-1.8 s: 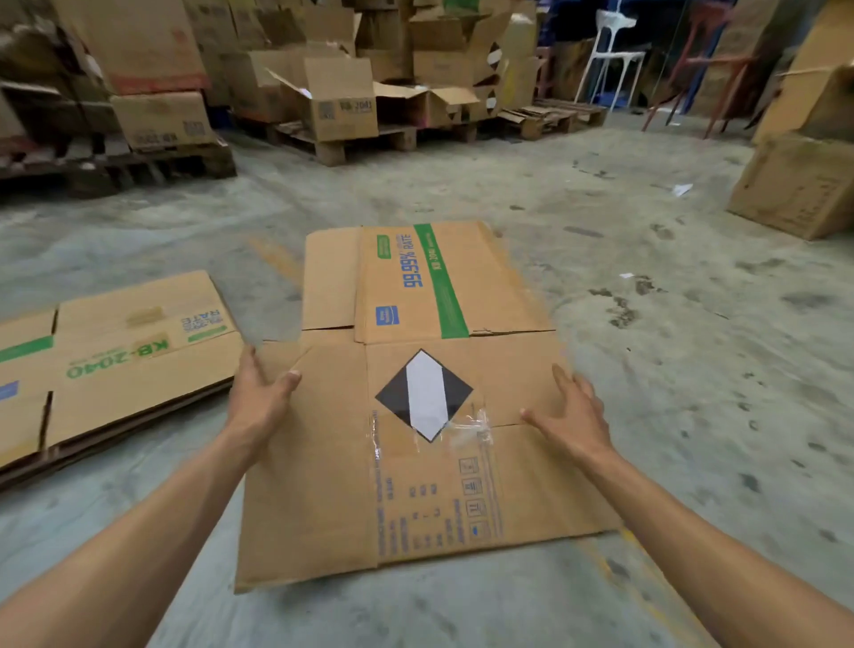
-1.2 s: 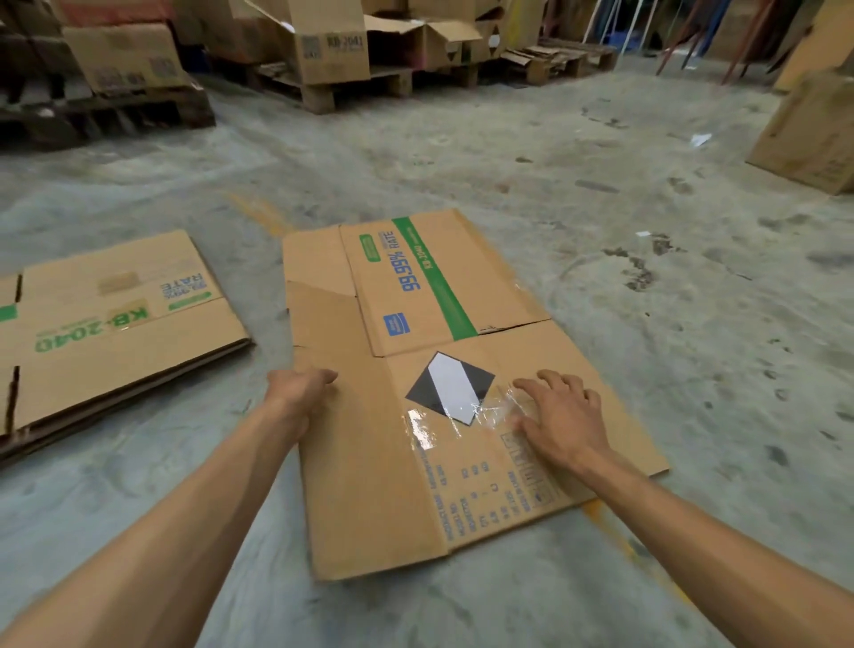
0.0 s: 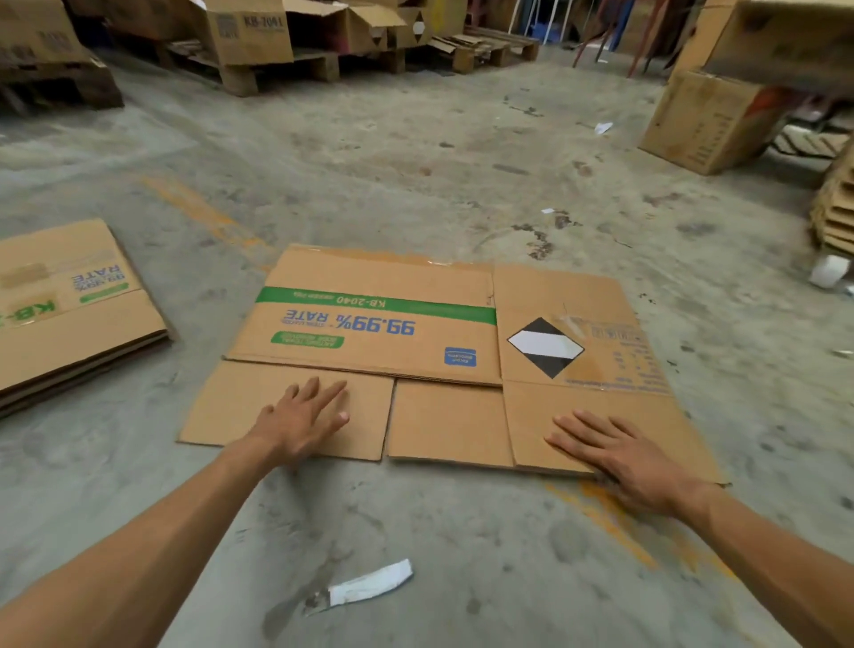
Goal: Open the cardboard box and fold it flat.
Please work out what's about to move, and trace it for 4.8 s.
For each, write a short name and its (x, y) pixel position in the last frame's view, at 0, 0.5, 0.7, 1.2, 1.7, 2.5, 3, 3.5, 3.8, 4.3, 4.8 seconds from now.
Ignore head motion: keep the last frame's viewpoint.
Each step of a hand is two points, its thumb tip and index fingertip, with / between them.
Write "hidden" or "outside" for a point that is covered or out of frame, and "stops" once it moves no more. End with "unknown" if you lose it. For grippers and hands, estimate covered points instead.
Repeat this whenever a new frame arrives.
flattened cardboard box with green stripe: (447, 354) (433, 357) (409, 381) (420, 376) (422, 372) (426, 322) (443, 306) (373, 222) (152, 162) outside outside
left hand: (346, 415)/(340, 380) (344, 415)/(321, 387) (348, 410)/(337, 377) (357, 416)/(353, 382) (340, 517)/(345, 402) (327, 486)/(322, 364) (272, 346)/(331, 307) (116, 212)/(195, 165) outside outside outside
right hand: (596, 465)/(549, 432) (479, 432)/(489, 383) (445, 421)/(459, 382) (455, 492)/(467, 390) (480, 464)/(453, 406) (498, 354)/(477, 329) (497, 367)/(473, 328) (446, 252)/(386, 211) (213, 186)/(126, 129) outside outside

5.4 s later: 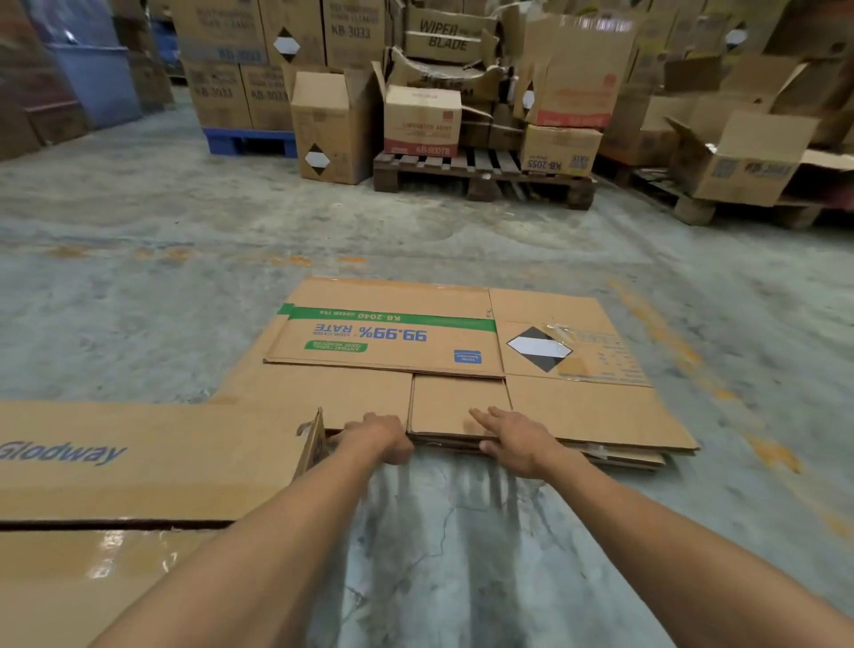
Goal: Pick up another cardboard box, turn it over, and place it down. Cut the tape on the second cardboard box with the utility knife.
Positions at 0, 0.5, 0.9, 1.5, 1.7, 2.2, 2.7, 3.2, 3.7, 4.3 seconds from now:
Glodway cardboard box with yellow stripe: (133, 528) outside outside (462, 542) (829, 527) outside outside outside outside outside
left hand: (398, 451)/(391, 434) (69, 406)/(85, 405) outside (196, 296)/(84, 332) (466, 187)/(355, 252) outside/(793, 363) outside outside outside outside
right hand: (481, 441)/(472, 406) (229, 485)/(305, 422) (226, 529)/(311, 459) (734, 484)/(714, 391) outside outside unknown

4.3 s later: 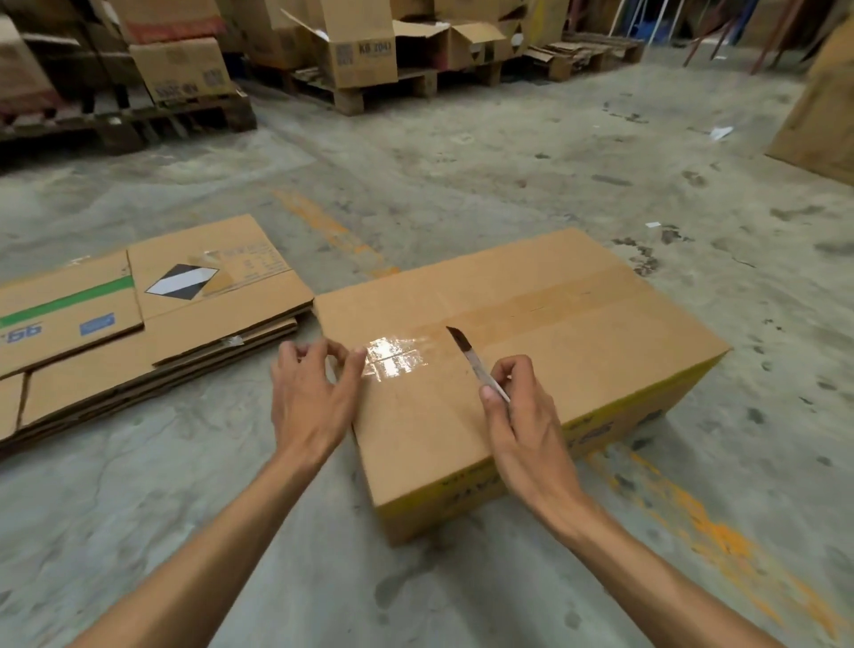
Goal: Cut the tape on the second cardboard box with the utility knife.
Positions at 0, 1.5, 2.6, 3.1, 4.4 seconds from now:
Glodway cardboard box with yellow stripe: (507, 374) (515, 333) (517, 333) (519, 334) (529, 339)
utility knife with white handle: (483, 371) (558, 406) (543, 423) (536, 418) (582, 360)
left hand: (361, 344)/(350, 351) (461, 366)/(433, 361) (460, 364)/(431, 356) (458, 358)/(448, 334) (502, 371)/(478, 340)
right hand: (486, 387)/(489, 388) (559, 434)/(567, 444) (553, 440)/(571, 454) (521, 429)/(540, 435) (569, 349)/(574, 369)

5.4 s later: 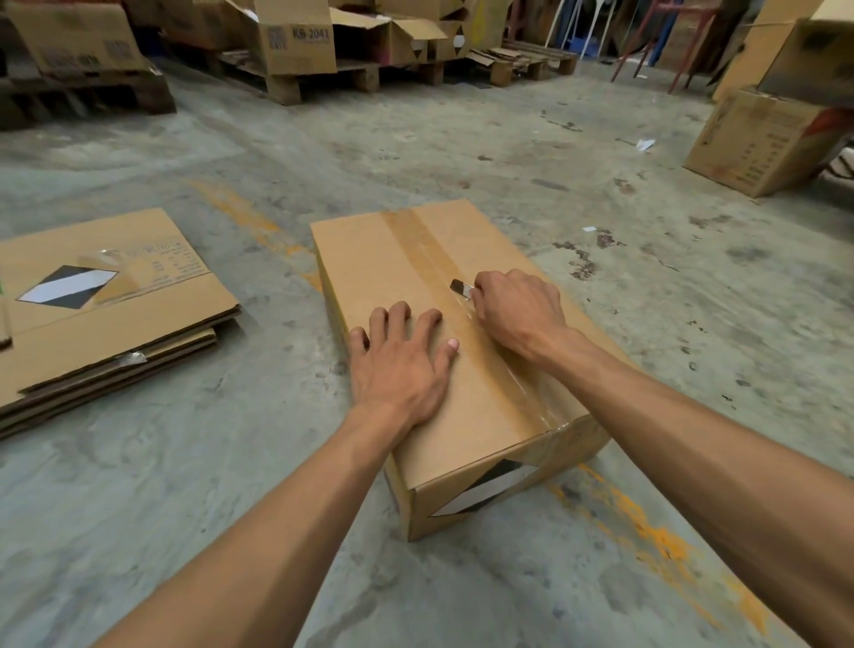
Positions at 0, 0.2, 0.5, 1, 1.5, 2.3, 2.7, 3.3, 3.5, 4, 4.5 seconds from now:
Glodway cardboard box with yellow stripe: (456, 350) (455, 348) (454, 353) (485, 355) (486, 357) (487, 359) (491, 367) (481, 388) (484, 387) (494, 344) (494, 346)
utility knife with white handle: (471, 294) (468, 295) (475, 315) (507, 354) (550, 425) (589, 460) (530, 369) (565, 331) (514, 333) (483, 306) (484, 322)
left hand: (451, 335)/(435, 310) (451, 334)/(434, 310) (449, 332)/(433, 307) (461, 334)/(444, 306) (460, 335)/(444, 309) (459, 335)/(439, 310) (445, 344)/(429, 313) (412, 311)/(385, 289) (388, 306)/(367, 283) (382, 338)/(363, 310) (359, 300)/(347, 281)
right hand: (475, 282)/(484, 293) (475, 283)/(480, 286) (483, 303)/(490, 309) (518, 347)/(521, 363) (561, 427)/(575, 447) (602, 465)/(610, 505) (532, 372)/(528, 392) (565, 334)/(565, 337) (516, 346)/(513, 359) (491, 322)/(474, 339) (483, 338)/(463, 359)

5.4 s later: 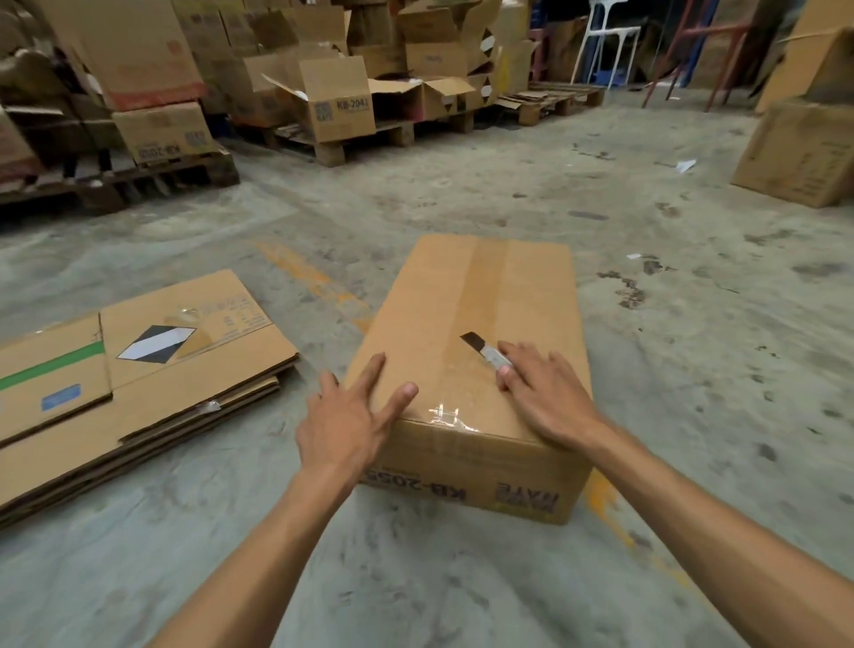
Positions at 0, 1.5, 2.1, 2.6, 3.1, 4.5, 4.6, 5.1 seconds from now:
Glodway cardboard box with yellow stripe: (474, 363) (471, 388) (471, 388) (472, 390) (472, 389) (474, 384) (478, 385) (463, 380)
utility knife with white handle: (492, 355) (538, 496) (537, 498) (516, 490) (535, 479) (490, 340) (477, 331) (451, 318)
left hand: (411, 380)/(382, 348) (441, 419)/(437, 402) (443, 421)/(437, 403) (438, 416)/(437, 403) (458, 417)/(440, 394) (451, 381)/(435, 369) (454, 381)/(439, 369) (450, 380)/(437, 351)
right hand: (505, 365)/(500, 349) (549, 501)/(552, 512) (544, 500)/(544, 504) (518, 487)/(529, 494) (525, 468)/(541, 478) (499, 339)/(503, 349) (489, 332)/(491, 337) (463, 319)/(465, 310)

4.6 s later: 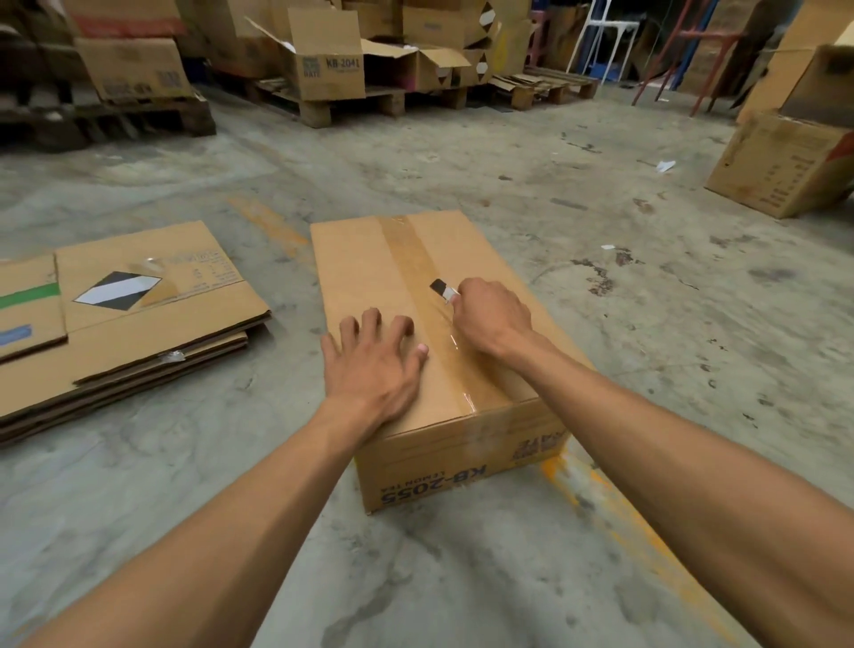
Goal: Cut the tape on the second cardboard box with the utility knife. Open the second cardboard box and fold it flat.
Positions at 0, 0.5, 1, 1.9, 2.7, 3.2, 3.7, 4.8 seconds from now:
Glodway cardboard box with yellow stripe: (447, 347) (432, 342) (438, 342) (441, 342) (443, 342) (442, 344) (436, 347) (463, 326)
utility knife with white handle: (450, 294) (433, 283) (444, 308) (490, 389) (516, 428) (426, 561) (434, 555) (434, 555)
left hand: (424, 341)/(410, 330) (420, 340)/(410, 313) (417, 338)/(407, 313) (414, 335)/(404, 312) (411, 335)/(404, 311) (411, 339)/(403, 313) (410, 341)/(402, 315) (527, 284)/(505, 288)
right hand: (462, 297)/(464, 303) (438, 284)/(440, 276) (445, 313)/(450, 314) (495, 394)/(496, 403) (516, 439)/(528, 467) (430, 560)/(443, 560) (481, 430)/(494, 376) (630, 252)/(583, 273)

